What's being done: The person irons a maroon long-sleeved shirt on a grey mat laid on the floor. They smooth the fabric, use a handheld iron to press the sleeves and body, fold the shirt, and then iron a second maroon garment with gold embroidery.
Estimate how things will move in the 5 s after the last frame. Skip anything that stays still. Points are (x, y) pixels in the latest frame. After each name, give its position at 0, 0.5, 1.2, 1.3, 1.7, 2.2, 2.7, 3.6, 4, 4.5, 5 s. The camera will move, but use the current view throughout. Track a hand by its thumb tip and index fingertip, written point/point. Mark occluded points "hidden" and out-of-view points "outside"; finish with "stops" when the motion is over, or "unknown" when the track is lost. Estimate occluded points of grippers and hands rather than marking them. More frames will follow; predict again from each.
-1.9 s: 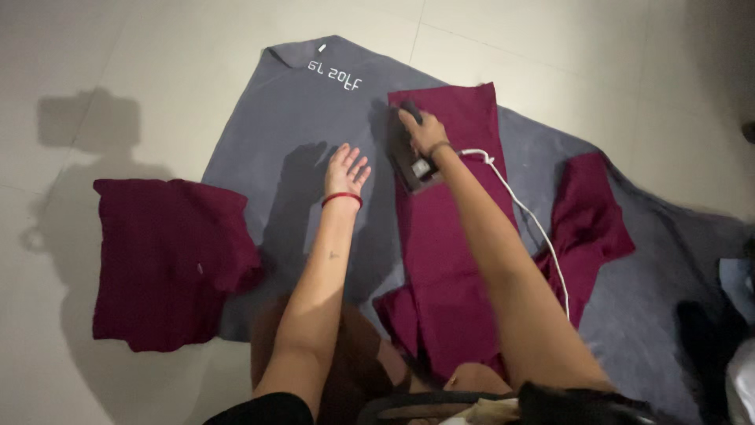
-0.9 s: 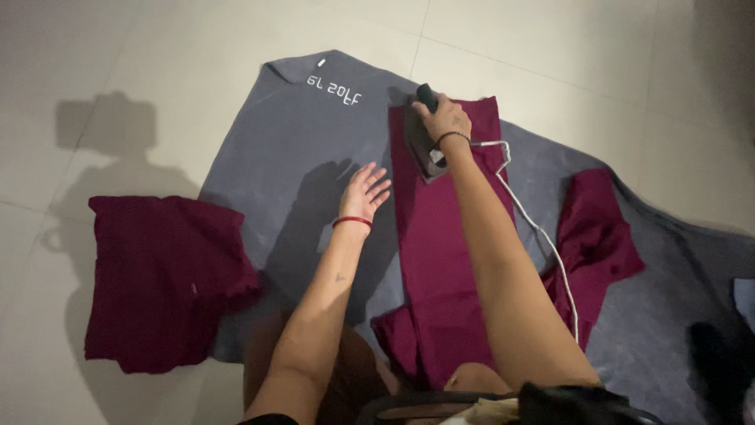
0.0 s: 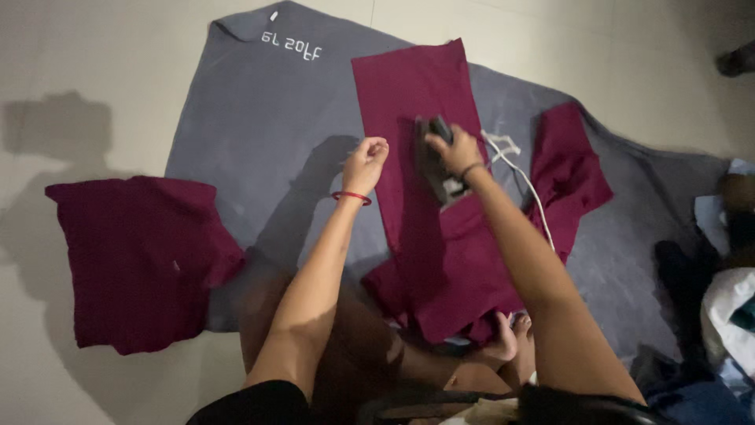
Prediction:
black corded clothes iron: (442, 162) (441, 79) (476, 173) (483, 189) (477, 152) (470, 88) (443, 172) (481, 201) (475, 199) (560, 162) outside
left hand: (386, 148)/(383, 144) (394, 165)/(388, 158) (398, 170)/(394, 154) (397, 170)/(393, 152) (392, 157)/(389, 146) (368, 128)/(368, 121) (351, 122)/(352, 114) (379, 132)/(371, 119) (376, 129)/(369, 117) (385, 135)/(379, 124) (450, 182)/(449, 167)
right hand: (427, 138)/(446, 134) (437, 59)/(453, 60) (456, 159)/(470, 149) (455, 179)/(465, 167) (454, 151)/(466, 144) (455, 67)/(470, 76) (410, 155)/(426, 148) (450, 168)/(465, 177) (437, 168)/(446, 180) (544, 123)/(547, 136) outside

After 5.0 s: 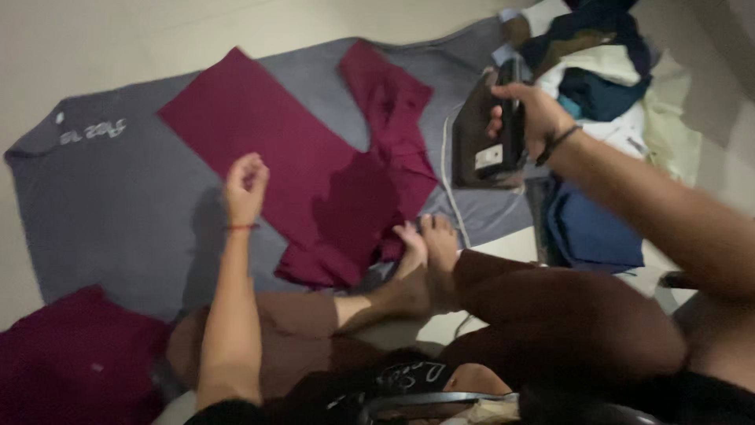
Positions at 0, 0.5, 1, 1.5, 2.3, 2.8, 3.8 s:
black corded clothes iron: (491, 130) (572, 75) (595, 77) (531, 85) (484, 131) (493, 146) (493, 146)
plain maroon trousers: (324, 183) (324, 183) (324, 183) (324, 183) (331, 158) (321, 167) (320, 143)
left hand: (267, 169)/(260, 157) (464, 168)/(443, 119) (456, 193)/(445, 174) (495, 255)/(498, 250) (346, 195)/(344, 187) (341, 243)/(326, 232) (245, 172)/(252, 163)
right hand: (498, 87)/(497, 93) (614, 48)/(583, 66) (609, 83)/(608, 78) (495, 98)/(503, 88) (461, 152)/(473, 144) (371, 230)/(368, 214) (410, 137)/(399, 130)

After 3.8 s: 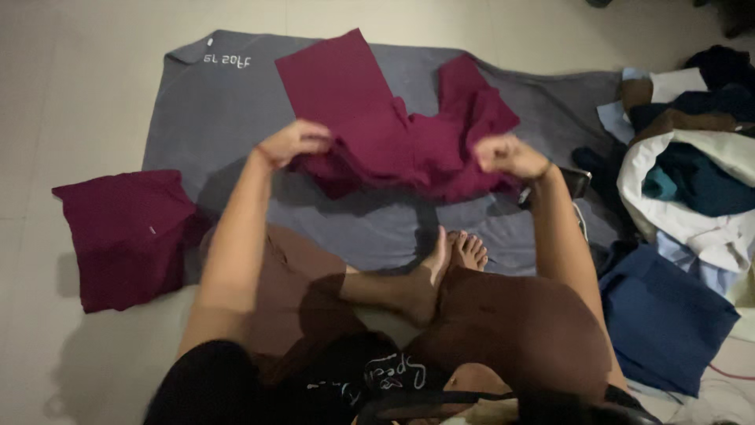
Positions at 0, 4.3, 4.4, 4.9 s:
plain maroon trousers: (395, 136) (240, 35) (253, 84) (268, 152)
left hand: (325, 141)/(332, 136) outside outside (78, 204)/(51, 230)
right hand: (479, 159)/(471, 149) (502, 99)/(502, 88) (468, 137)/(471, 141) (429, 165)/(433, 162)

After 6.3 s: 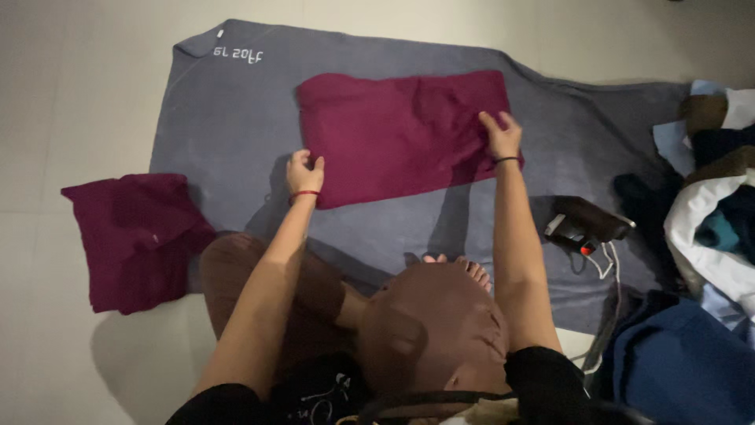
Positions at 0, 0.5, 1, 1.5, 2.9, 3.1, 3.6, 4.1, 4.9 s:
plain maroon trousers: (407, 136) (417, 133) (407, 164) (398, 171) (476, 162) (477, 155) (476, 151) (570, 106) (692, 136)
left hand: (322, 159)/(308, 153) (342, 170)/(330, 167) (321, 194)/(312, 180) (315, 133)/(296, 125) (467, 117)/(463, 97) (434, 163)/(419, 157) (441, 171)/(442, 168) (452, 149)/(452, 160) (329, 157)/(318, 148)
right hand: (480, 113)/(500, 110) (509, 136)/(531, 140) (496, 183)/(516, 184) (354, 247)/(352, 221) (513, 212)/(518, 207) (519, 196)/(536, 192) (506, 192)/(492, 188) (610, 102)/(589, 88) (517, 123)/(522, 88)

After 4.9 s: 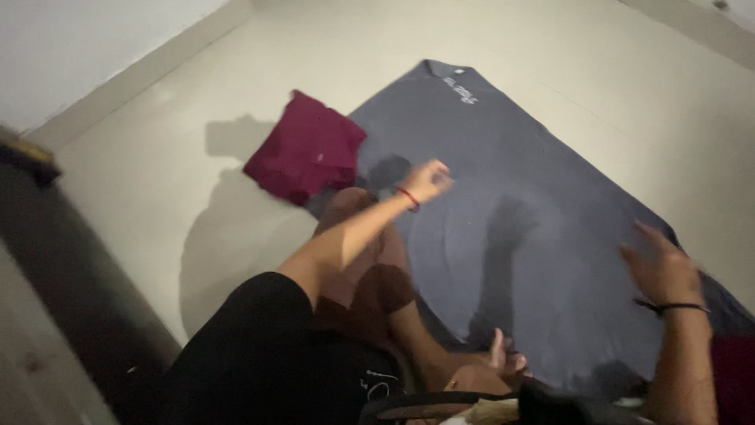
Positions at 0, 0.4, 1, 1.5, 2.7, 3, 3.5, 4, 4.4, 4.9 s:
maroon top with gold embroidery: (307, 148) (302, 138) (409, 93) (549, 220) (559, 216) (559, 216) (547, 222) (543, 225) (545, 236) (550, 240)
left hand: (449, 181)/(444, 171) (318, 179)/(304, 151) (414, 123)/(420, 94) (463, 258)/(470, 252) (329, 175)/(314, 163) (319, 149)/(315, 123) (493, 228)/(509, 205) (545, 152)/(534, 155) (545, 166)/(537, 165) (563, 218)/(557, 221)
right hand: (625, 252)/(646, 228) (495, 246)/(503, 222) (501, 278)/(508, 258) (524, 275)/(529, 276) (458, 281)/(465, 268) (479, 273)/(483, 264) (545, 268)/(550, 263) (655, 238)/(640, 238) (641, 239)/(635, 239) (615, 255)/(615, 245)

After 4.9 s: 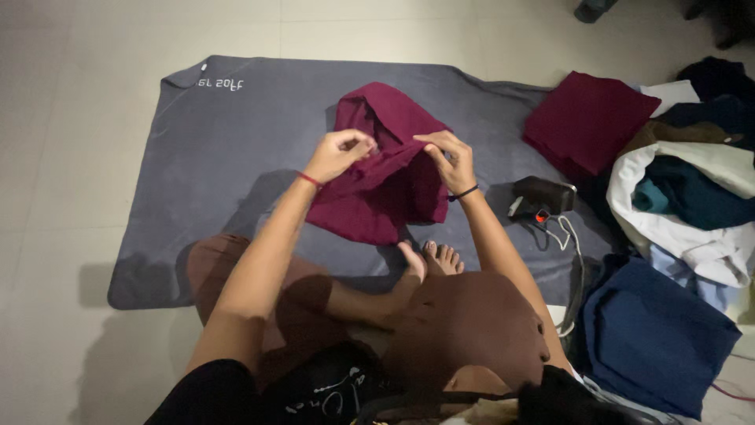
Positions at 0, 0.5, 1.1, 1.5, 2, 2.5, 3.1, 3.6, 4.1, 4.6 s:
maroon top with gold embroidery: (380, 169) (380, 167) (346, 174) (364, 191) (420, 61) (354, 145) (343, 171) (333, 175) (345, 180) (344, 186)
left hand: (372, 145)/(373, 150) (394, 178)/(394, 175) (221, 127)/(233, 119) (325, 158)/(284, 135) outside (249, 140)/(223, 109) (350, 162)/(353, 138) (243, 147)/(241, 141) (332, 158)/(324, 146) (252, 171)/(242, 156)
right hand: (424, 146)/(420, 138) (401, 173)/(399, 149) (433, 222)/(439, 209) (432, 247)/(438, 220) (559, 139)/(583, 120) (419, 220)/(417, 214) (362, 176)/(372, 163) (416, 222)/(415, 221) (351, 166)/(361, 155) (426, 203)/(425, 199)

